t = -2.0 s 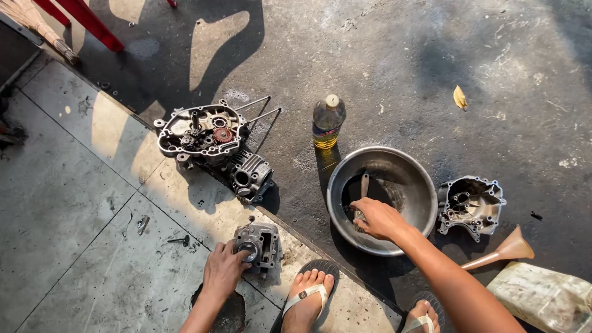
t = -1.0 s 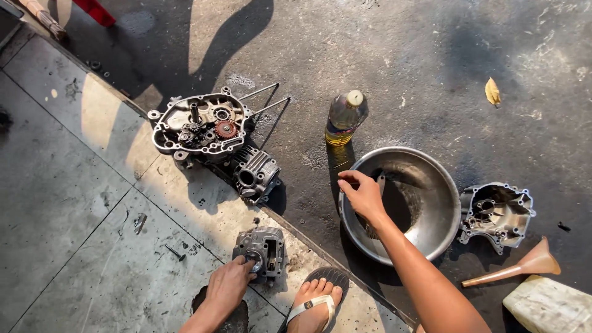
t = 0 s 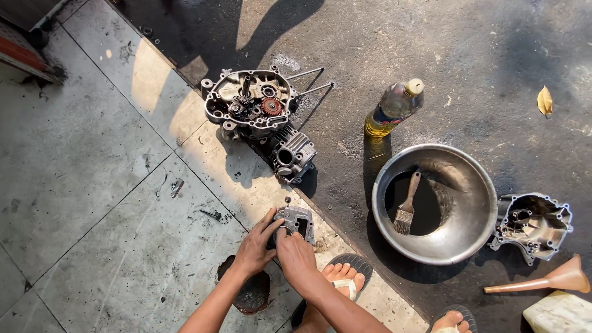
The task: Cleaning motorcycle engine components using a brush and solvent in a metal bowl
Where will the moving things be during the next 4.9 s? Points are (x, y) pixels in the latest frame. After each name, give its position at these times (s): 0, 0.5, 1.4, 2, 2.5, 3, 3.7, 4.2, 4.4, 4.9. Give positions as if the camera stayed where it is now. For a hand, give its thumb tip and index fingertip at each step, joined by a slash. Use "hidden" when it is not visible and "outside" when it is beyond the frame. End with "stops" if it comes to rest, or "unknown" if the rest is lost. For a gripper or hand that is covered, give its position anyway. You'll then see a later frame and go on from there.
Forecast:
small silver piston: hidden hidden (281, 247) (320, 246) (333, 236) (346, 225) (500, 257) (470, 253) (474, 253) (474, 245)
plastic bottle of yellow solvent: (393, 108) (393, 108) (393, 108) (393, 108) (414, 132) outside outside outside outside outside
left hand: (275, 252)/(283, 219) (279, 257)/(286, 227) (287, 263)/(276, 225) (318, 258)/(317, 240) unknown
right hand: (283, 247)/(285, 239) (283, 246)/(281, 238) (297, 257)/(316, 245) (358, 212)/(374, 193) (374, 142)/(408, 125) (507, 202)/(558, 157) outside outside outside outside

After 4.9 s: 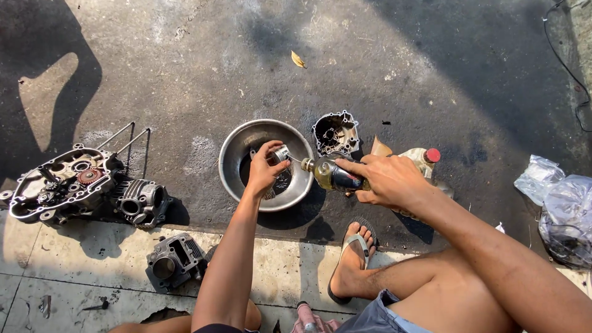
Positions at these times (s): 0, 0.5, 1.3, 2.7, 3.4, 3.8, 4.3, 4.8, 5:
small silver piston: (279, 154) (279, 155) (284, 159) (282, 159) (280, 161) (283, 163) (280, 161) (268, 157) (225, 157)
plastic bottle of yellow solvent: (344, 176) (343, 175) (343, 175) (340, 177) (340, 180) (343, 182) (345, 190) (336, 181) (330, 187)
left hand: (290, 164)/(280, 146) (284, 167)/(278, 143) (291, 171)/(282, 149) (293, 174)/(283, 147) (284, 173)/(282, 150) (286, 175)/(279, 152) (289, 170)/(274, 154) (267, 171)/(265, 147) (260, 170)/(249, 149)
right hand: (362, 194)/(342, 163) (362, 192)/(340, 160) (363, 194)/(341, 163) (360, 195)/(339, 164) (358, 196)/(340, 166) (358, 197)/(340, 167) (359, 202)/(342, 173) (339, 199)/(337, 160) (335, 202)/(338, 164)

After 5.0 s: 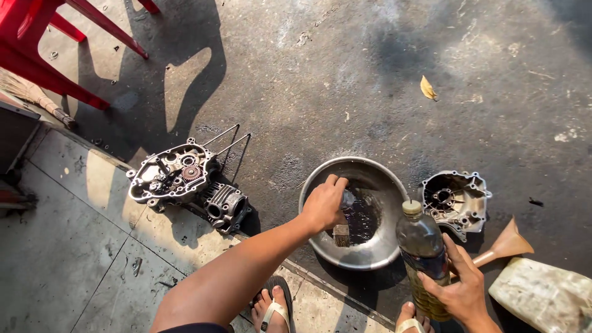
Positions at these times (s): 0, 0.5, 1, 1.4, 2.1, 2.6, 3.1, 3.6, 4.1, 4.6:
small silver piston: (313, 187) (223, 159) (201, 150) stops
finned engine cylinder block: (239, 265) (239, 265) (239, 265) (239, 265) (231, 269) (246, 244) (272, 220) (310, 192) (325, 195) (331, 199)
plastic bottle of yellow solvent: (425, 259) (405, 226) (400, 225) (420, 242) (438, 260) (410, 244) (458, 256) (468, 239) stops
wooden-handled paintbrush: (340, 230) (340, 230) (340, 230) (340, 230) (340, 230) (340, 230) (340, 230) (358, 184) (393, 167) (390, 188)
left hand: (345, 211)/(340, 184) (228, 164)/(212, 150) (199, 160)/(188, 141) (229, 260)/(197, 244) (246, 283)/(204, 266) (226, 261)/(237, 253) (243, 220)/(267, 218) (301, 188)/(297, 179) (318, 182)/(316, 193) (324, 175)/(321, 194)
right hand: (425, 279)/(444, 236) (429, 272)/(451, 231) (427, 275)/(451, 233) (435, 277)/(453, 264) (425, 288)/(458, 269) (406, 269)/(431, 247) (430, 267)/(462, 268) (333, 221)/(339, 205) (362, 214)/(360, 206) (361, 242)/(352, 236)

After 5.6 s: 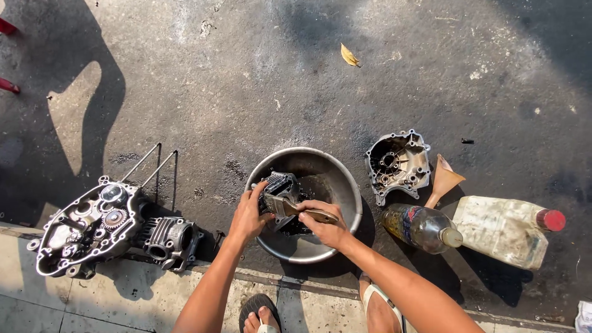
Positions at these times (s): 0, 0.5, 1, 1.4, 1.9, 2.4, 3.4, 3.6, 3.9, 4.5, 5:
finned engine cylinder block: (279, 194) (280, 197) (281, 193) (278, 195) (277, 200) (279, 198) (281, 196) (282, 198) (284, 198) (288, 199) (291, 199)
wooden-handled paintbrush: (298, 210) (299, 207) (303, 220) (305, 218) (315, 221) (315, 223) (314, 207) (319, 201) (317, 206) (322, 203) (326, 215)
left hand: (273, 215)/(266, 182) (272, 214)/(269, 181) (277, 228)/(267, 177) (273, 228)/(263, 180) (275, 227)/(261, 178) (274, 227)/(261, 184) (279, 228)/(272, 187) (280, 229)/(276, 190) (283, 231)/(279, 192) (281, 234)/(285, 196) (288, 223)/(282, 191)
right hand: (305, 211)/(302, 204) (304, 211)/(302, 207) (302, 231)/(300, 224) (303, 223)/(301, 217) (314, 230)/(312, 226) (313, 227)/(312, 222) (310, 213)/(317, 206) (313, 201)/(322, 198) (309, 207)/(318, 204) (312, 208)/(318, 203) (328, 229)/(327, 221)

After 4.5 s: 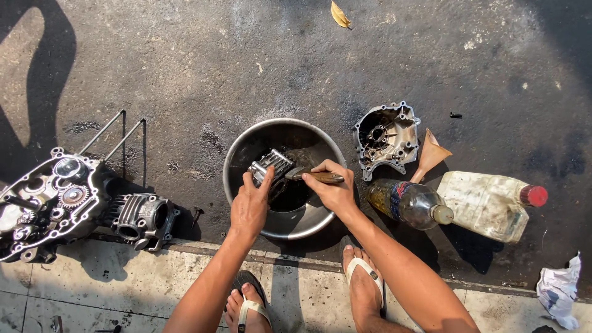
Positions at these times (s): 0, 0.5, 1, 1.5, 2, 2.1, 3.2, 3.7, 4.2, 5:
finned engine cylinder block: (272, 172) (276, 173) (275, 178) (273, 181) (265, 178) (266, 176) (270, 172) (267, 170) (270, 170) (266, 185)
wooden-handled paintbrush: (313, 176) (315, 189) (303, 185) (298, 180) (297, 215) (295, 227) (308, 177) (290, 193) (308, 202) (294, 186)
left hand: (265, 208)/(269, 169) (273, 198)/(266, 164) (271, 197)/(260, 167) (273, 198)/(260, 168) (267, 197)/(246, 171) (266, 198)/(247, 171) (267, 193)/(259, 162) (259, 196)/(251, 160) (271, 186)/(254, 162) (263, 192)/(248, 173)
right hand: (300, 182)/(305, 176) (314, 202)/(313, 195) (302, 186)/(306, 177) (298, 180)/(299, 173) (302, 225)/(294, 220) (300, 226)/(292, 225) (308, 174)/(309, 170) (295, 190)/(294, 186) (309, 210)/(303, 209) (301, 190)/(299, 187)

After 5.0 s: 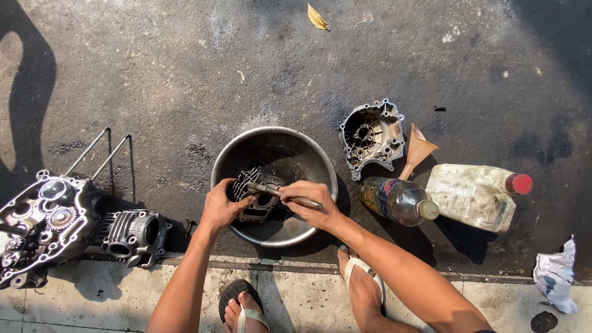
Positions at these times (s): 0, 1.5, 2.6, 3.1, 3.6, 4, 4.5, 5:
finned engine cylinder block: (256, 194) (265, 193) (274, 184) (274, 181) (272, 189) (277, 181) (260, 184) (263, 187)
wooden-handled paintbrush: (283, 194) (293, 189) (301, 218) (289, 197) (303, 187) (321, 193) (301, 203) (296, 212)
left hand: (254, 202)/(238, 184) (267, 212)/(259, 184) (275, 200)/(262, 176) (267, 213)/(258, 179) (273, 212)/(264, 178) (278, 202)/(270, 171) (253, 206)/(250, 173) (256, 211)/(257, 176)
right hand: (290, 198)/(288, 195) (291, 192)/(288, 188) (306, 221)/(300, 221) (289, 201)/(288, 197) (299, 194)/(298, 193) (319, 202)/(317, 200) (312, 215)/(306, 213) (299, 222)/(296, 217)

